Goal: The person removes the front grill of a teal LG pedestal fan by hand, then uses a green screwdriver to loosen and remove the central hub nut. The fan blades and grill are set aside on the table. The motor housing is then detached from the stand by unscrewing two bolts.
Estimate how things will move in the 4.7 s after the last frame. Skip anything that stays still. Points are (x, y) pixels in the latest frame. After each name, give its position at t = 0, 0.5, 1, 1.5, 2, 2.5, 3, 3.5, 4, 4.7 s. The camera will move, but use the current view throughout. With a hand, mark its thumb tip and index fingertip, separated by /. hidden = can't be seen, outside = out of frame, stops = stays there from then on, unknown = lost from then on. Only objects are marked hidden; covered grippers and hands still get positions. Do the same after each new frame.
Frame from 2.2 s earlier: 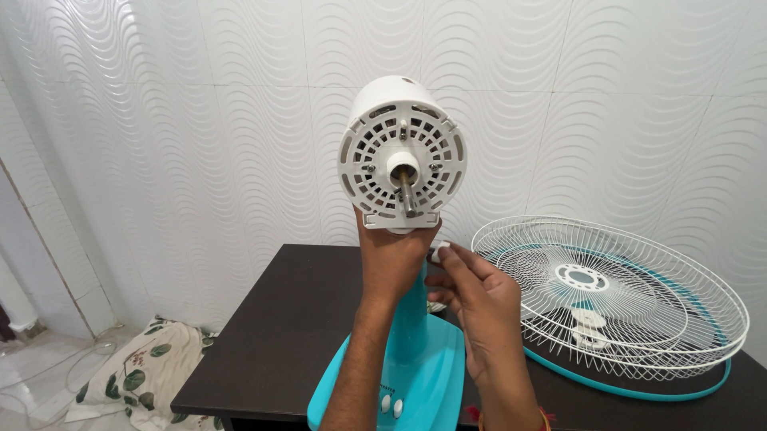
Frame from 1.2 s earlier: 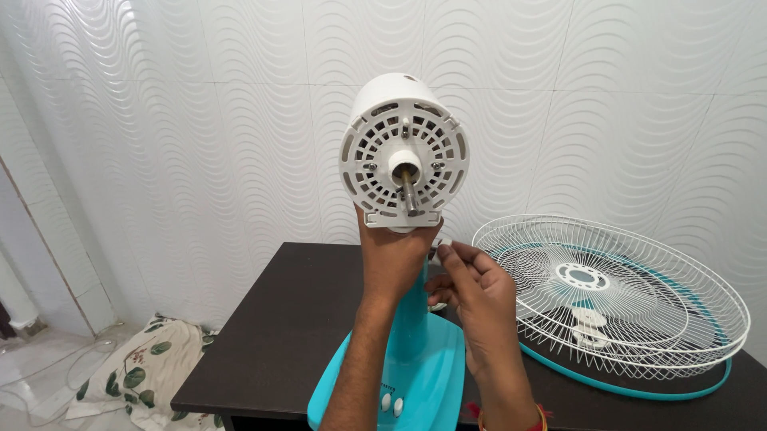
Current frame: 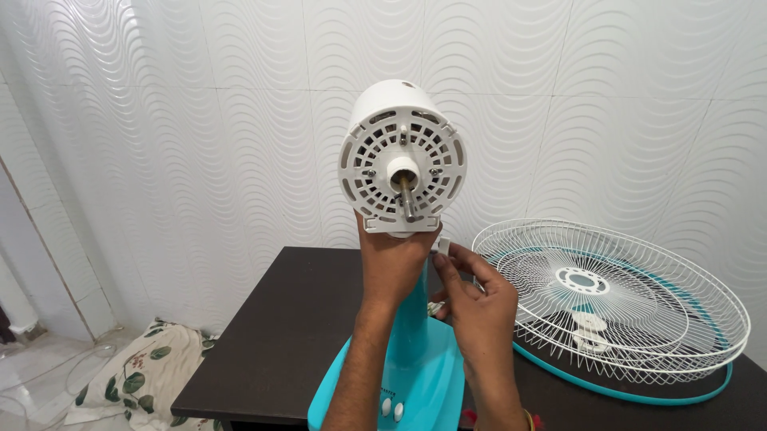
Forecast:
white knob bolt: (442, 248) (440, 250) (439, 251) (447, 251) (451, 251) (462, 256) (545, 259) (581, 301) (576, 311) (566, 328)
left hand: (436, 221)/(411, 200) (436, 221)/(413, 202) (437, 221)/(416, 203) (437, 223)/(416, 204) (441, 225)/(419, 206) (442, 223)/(420, 202) (445, 220)/(421, 195) (442, 220)/(431, 208) (445, 222)/(434, 211) (443, 220)/(431, 204)
right hand: (437, 260)/(446, 249) (441, 264)/(446, 244) (444, 256)/(439, 244) (448, 263)/(444, 247) (452, 264)/(449, 248) (462, 263)/(465, 243) (538, 270)/(563, 255) (580, 304)/(577, 301) (564, 318)/(560, 328) (567, 287)/(564, 276)

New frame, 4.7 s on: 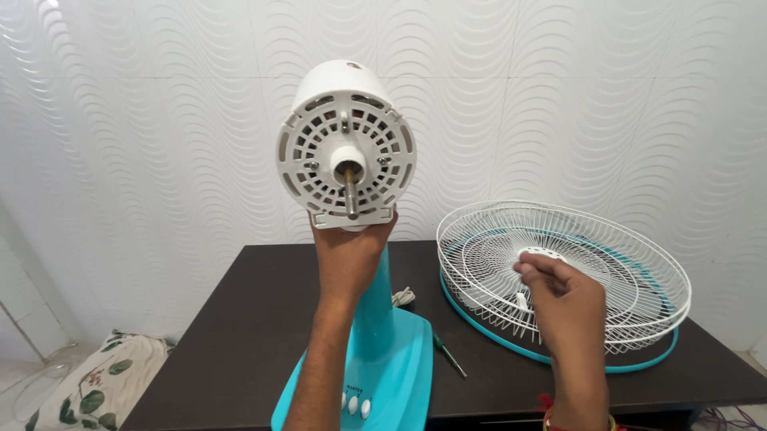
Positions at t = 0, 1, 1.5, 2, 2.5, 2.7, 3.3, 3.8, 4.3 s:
teal fan stand with white motor: (374, 261) (370, 257) (359, 247) (349, 250) stops
green screwdriver: (447, 353) (447, 353) (447, 353) (447, 353) (434, 342) (430, 339) (427, 304) (419, 247) (374, 221)
left hand: (395, 209)/(382, 194) (390, 201)/(381, 192) (372, 196)/(373, 188) (351, 203)/(358, 191) (348, 206)/(356, 187) (347, 208)/(353, 187) (346, 214)/(347, 184) (345, 215)/(346, 178) (343, 219)/(329, 173)
right hand: (524, 267)/(520, 256) (387, 367)/(400, 319) (361, 365)/(389, 325) (346, 361)/(383, 337) (429, 347)/(438, 326) (425, 351)/(435, 328) (418, 314)/(419, 297) (374, 255)/(391, 227) (338, 240)/(341, 187)

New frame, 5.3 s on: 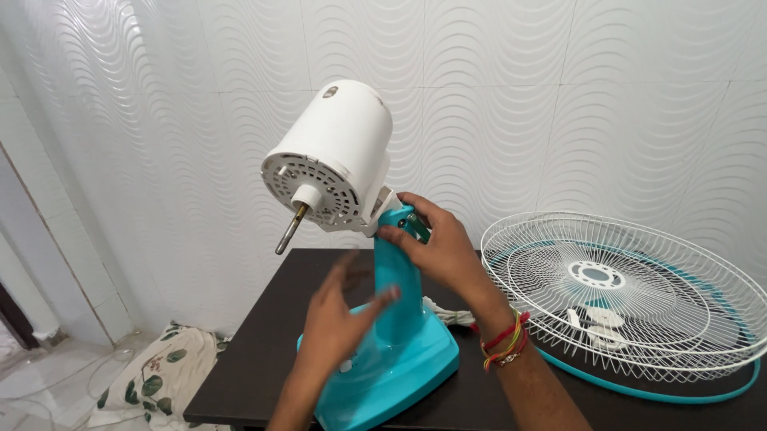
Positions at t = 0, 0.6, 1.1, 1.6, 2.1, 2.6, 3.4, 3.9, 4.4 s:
green screwdriver: (419, 229) (406, 230) (404, 227) (410, 232) (409, 233) (409, 235) (455, 311) (460, 319) (452, 336)
left hand: (397, 296)/(352, 252) (385, 412)/(362, 337) (376, 395)/(358, 342) (364, 386)/(347, 339) (353, 371)/(340, 329) (347, 355)/(339, 315) (437, 209)/(371, 205) (419, 220)/(393, 216) (411, 226)/(404, 216)
right hand: (383, 234)/(396, 199) (366, 230)/(388, 201) (370, 227)/(400, 201) (372, 239)/(390, 240) (369, 234)/(402, 250) (373, 230)/(412, 251) (428, 317)/(445, 301) (430, 325)/(451, 314) (424, 343)/(453, 369)

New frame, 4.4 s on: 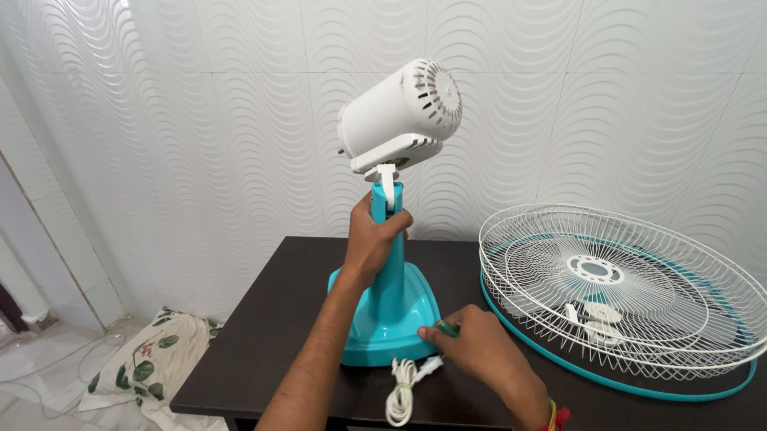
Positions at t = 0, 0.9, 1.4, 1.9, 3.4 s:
teal fan stand with white motor: (388, 239) (379, 246) (380, 248) (377, 241) (370, 246)
green screwdriver: (448, 328) (420, 357) (447, 303) (464, 192) (451, 158)
left hand: (408, 217)/(401, 206) (387, 236)/(418, 199) (384, 240)/(417, 207) (414, 191)/(404, 201) (391, 190)/(406, 187)
right hand: (420, 335)/(449, 361) (385, 364)/(413, 389) (414, 302)/(416, 294) (414, 204)/(461, 135) (410, 176)/(442, 74)

